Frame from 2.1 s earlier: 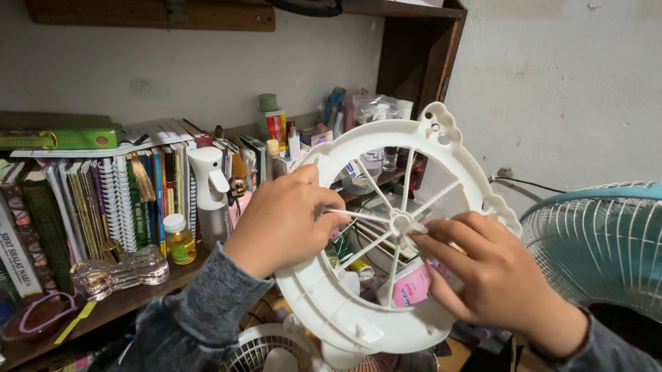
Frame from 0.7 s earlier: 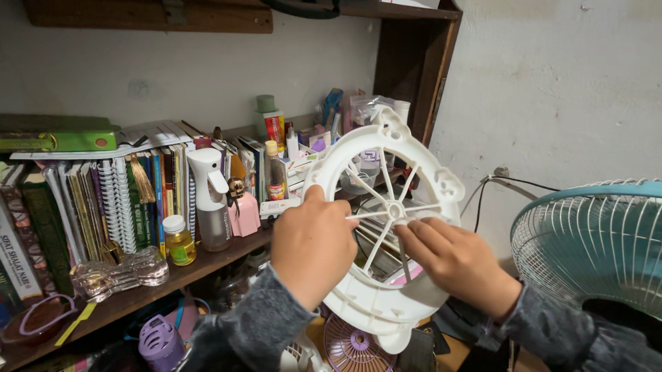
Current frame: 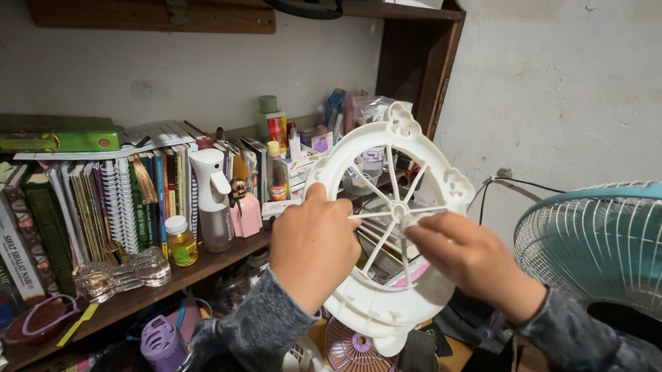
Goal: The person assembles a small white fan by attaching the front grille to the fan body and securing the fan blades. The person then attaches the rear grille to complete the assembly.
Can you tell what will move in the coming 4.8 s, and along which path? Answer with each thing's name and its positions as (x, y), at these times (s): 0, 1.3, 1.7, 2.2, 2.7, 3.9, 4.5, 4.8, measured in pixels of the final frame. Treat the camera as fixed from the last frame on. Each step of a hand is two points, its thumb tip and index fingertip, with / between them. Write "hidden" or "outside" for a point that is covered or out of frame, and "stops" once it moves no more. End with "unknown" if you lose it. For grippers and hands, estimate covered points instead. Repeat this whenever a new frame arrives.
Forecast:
white spoked fan grille frame: (391, 222) (409, 200) (406, 206) (394, 231) (398, 260) (379, 247) (407, 261) (403, 273)
crumpled white tissue: (409, 224) hidden (388, 258) (382, 229) (392, 217) (389, 222) (412, 188) (384, 204)
left hand: (354, 224)/(341, 225) (358, 241)/(356, 231) (360, 244)/(357, 235) (358, 241)/(347, 243) (353, 246)/(347, 251) (351, 257)/(338, 262) (380, 276)/(348, 231) (354, 253)/(337, 194)
right hand: (420, 247)/(410, 229) (389, 277)/(371, 254) (405, 257)/(390, 231) (391, 236)/(381, 216) (401, 219)/(396, 198) (388, 227)/(400, 209) (405, 188)/(415, 197) (382, 213)/(391, 209)

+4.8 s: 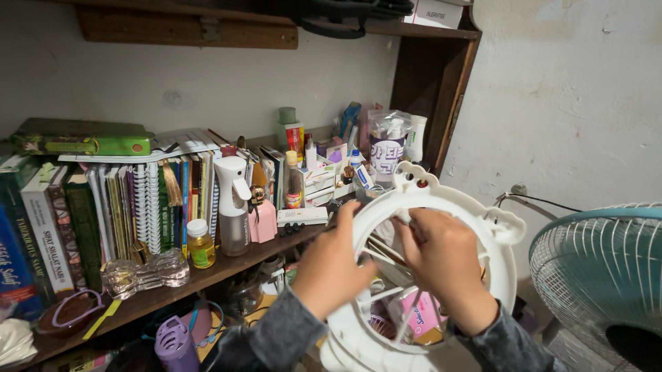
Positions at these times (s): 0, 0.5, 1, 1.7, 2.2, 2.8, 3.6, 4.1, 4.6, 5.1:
white spoked fan grille frame: (419, 284) (408, 304) (406, 304) (409, 288) (402, 305) (398, 279) (405, 279) (422, 297) (421, 318) (414, 329)
crumpled white tissue: (402, 216) (348, 226) (388, 221) (443, 209) (453, 226) (464, 247) (464, 213) (447, 215) (390, 228) (409, 212)
left hand: (371, 262)/(357, 205) (366, 253)/(364, 224) (359, 275)/(368, 235) (357, 270)/(360, 229) (350, 254)/(363, 238) (337, 228)/(347, 223) (359, 245)/(342, 215) (371, 258)/(363, 234) (380, 268)/(379, 244) (373, 273)/(380, 253)
right hand: (399, 225)/(409, 221) (377, 267)/(353, 237) (408, 241)/(388, 229) (462, 236)/(444, 220) (376, 253)/(380, 234) (466, 259)/(472, 259) (461, 225)/(465, 218) (459, 216)/(457, 212) (395, 233)/(395, 219) (419, 214)/(418, 208)

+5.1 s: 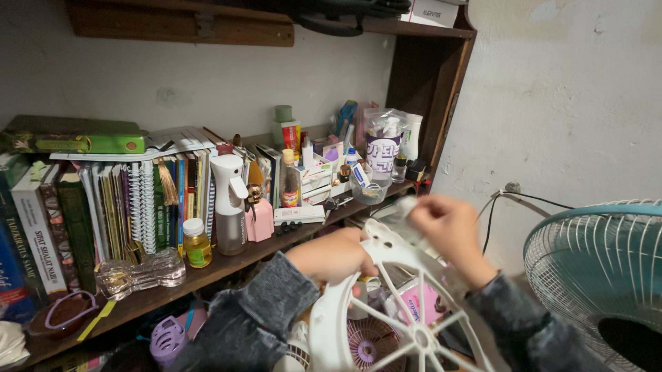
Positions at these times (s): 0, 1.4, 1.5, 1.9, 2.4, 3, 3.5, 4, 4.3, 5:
white spoked fan grille frame: (412, 327) (421, 329) (422, 332) (429, 332) (426, 338) (432, 342) (419, 338) (413, 307) (408, 311) (397, 323)
crumpled white tissue: (408, 210) (399, 230) (401, 227) (414, 219) (393, 239) (397, 230) (403, 241) (422, 190) (386, 215) (385, 227)
left hand: (371, 271)/(378, 250) (380, 268)/(384, 251) (382, 271)/(387, 251) (391, 271)/(394, 249) (389, 274)/(398, 250) (395, 280)/(397, 261) (395, 277)/(401, 247) (378, 245)/(384, 219) (378, 252)/(382, 221) (378, 267)/(375, 233)
right hand: (417, 211)/(416, 205) (406, 244)/(407, 237) (406, 240)/(410, 242) (425, 213)/(421, 214) (410, 258)/(404, 244) (400, 255)/(400, 237) (403, 252)/(415, 239) (434, 205)/(427, 193) (399, 228)/(389, 209) (395, 243)/(387, 223)

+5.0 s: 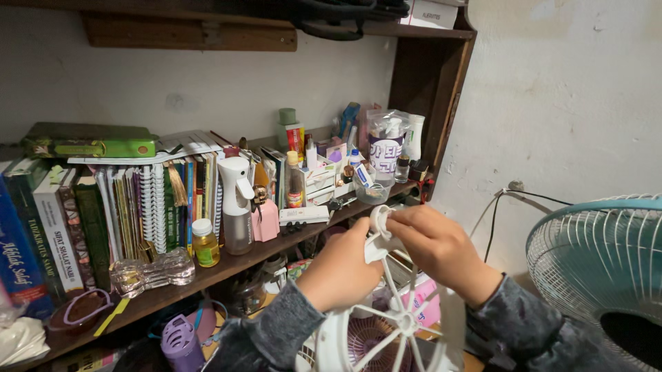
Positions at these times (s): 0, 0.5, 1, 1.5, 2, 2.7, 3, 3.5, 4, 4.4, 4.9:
white spoked fan grille frame: (399, 316) (413, 320) (412, 327) (410, 343) (398, 350) (393, 354) (394, 353) (389, 354) (410, 353) (416, 352) (413, 344)
crumpled white tissue: (385, 223) (389, 220) (402, 204) (397, 219) (397, 234) (393, 259) (408, 237) (386, 224) (379, 226) (437, 155) (379, 217)
left hand: (379, 262)/(376, 229) (386, 267)/(386, 234) (381, 264)/(386, 236) (379, 280)/(385, 252) (385, 296)/(397, 270) (377, 306)/(386, 287) (373, 292)/(387, 266) (360, 290)/(387, 266) (376, 288)/(381, 257) (376, 286)/(390, 271) (376, 276)/(388, 259)
right hand: (395, 239)/(387, 219) (399, 231)/(397, 223) (416, 221)/(409, 204) (401, 217)/(408, 219) (409, 242)/(396, 231) (399, 257)/(393, 246) (412, 227)/(417, 233) (410, 220)/(395, 217) (402, 238)/(396, 226) (436, 167)/(420, 156) (397, 237)/(384, 222)

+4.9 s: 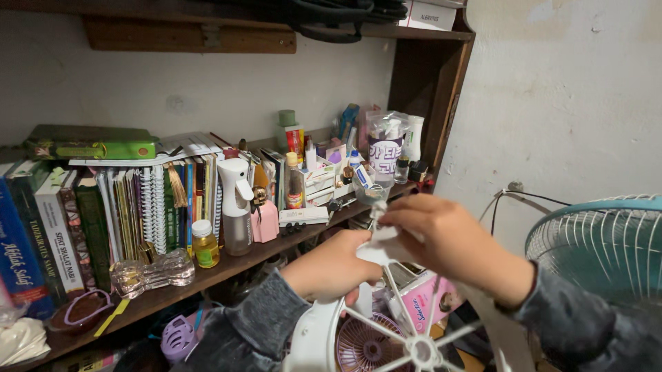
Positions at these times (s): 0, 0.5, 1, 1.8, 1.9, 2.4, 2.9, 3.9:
white spoked fan grille frame: (414, 341) (400, 334) (397, 313) (397, 292) (390, 283) (384, 291) (407, 286) (408, 304)
crumpled white tissue: (381, 217) (385, 244) (414, 199) (434, 174) (410, 190) (371, 223) (418, 185) (384, 204)
left hand: (378, 275)/(389, 258) (374, 277)/(380, 255) (366, 264)/(370, 242) (363, 247)/(360, 227) (368, 245)/(364, 220) (366, 251)/(362, 227) (362, 245)/(357, 227) (368, 256)/(367, 237)
right hand: (399, 237)/(386, 222) (405, 253)/(384, 246) (433, 206)/(420, 193) (445, 181)/(441, 163) (423, 203)/(417, 179) (384, 233)/(375, 210) (425, 191)/(421, 172) (382, 212)/(383, 197)

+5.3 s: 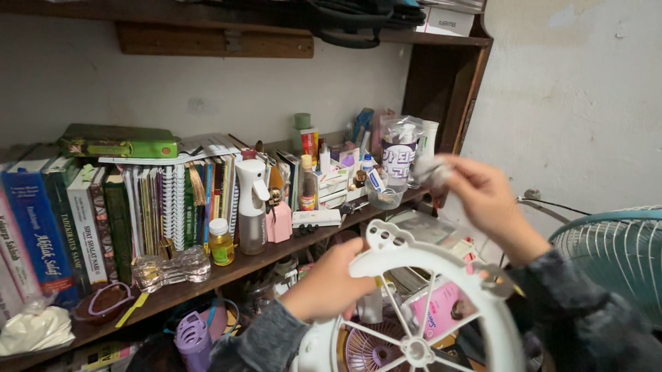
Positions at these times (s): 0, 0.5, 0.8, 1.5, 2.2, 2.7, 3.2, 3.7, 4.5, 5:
white spoked fan grille frame: (412, 341) (403, 347) (418, 350) (411, 312) (387, 281) (379, 267) (386, 281) (393, 283) (395, 266) (400, 272)
crumpled white tissue: (430, 173) (367, 245) (374, 229) (389, 207) (418, 196) (402, 214) (363, 246) (371, 237) (450, 219) (435, 208)
left hand: (372, 284)/(384, 254) (377, 287)/(389, 263) (381, 290)/(389, 261) (377, 257)/(376, 233) (357, 246)/(353, 226) (356, 251)/(358, 217) (369, 255)/(367, 223) (367, 257)/(366, 225) (347, 241)/(342, 207) (333, 244)/(341, 186)
right hand: (437, 180)/(422, 166) (395, 252)/(372, 243) (397, 238)/(381, 226) (395, 226)/(396, 203) (421, 208)/(422, 193) (415, 221)/(408, 206) (385, 268)/(366, 249) (391, 261)/(371, 244) (453, 229)/(450, 217) (445, 217)/(438, 205)

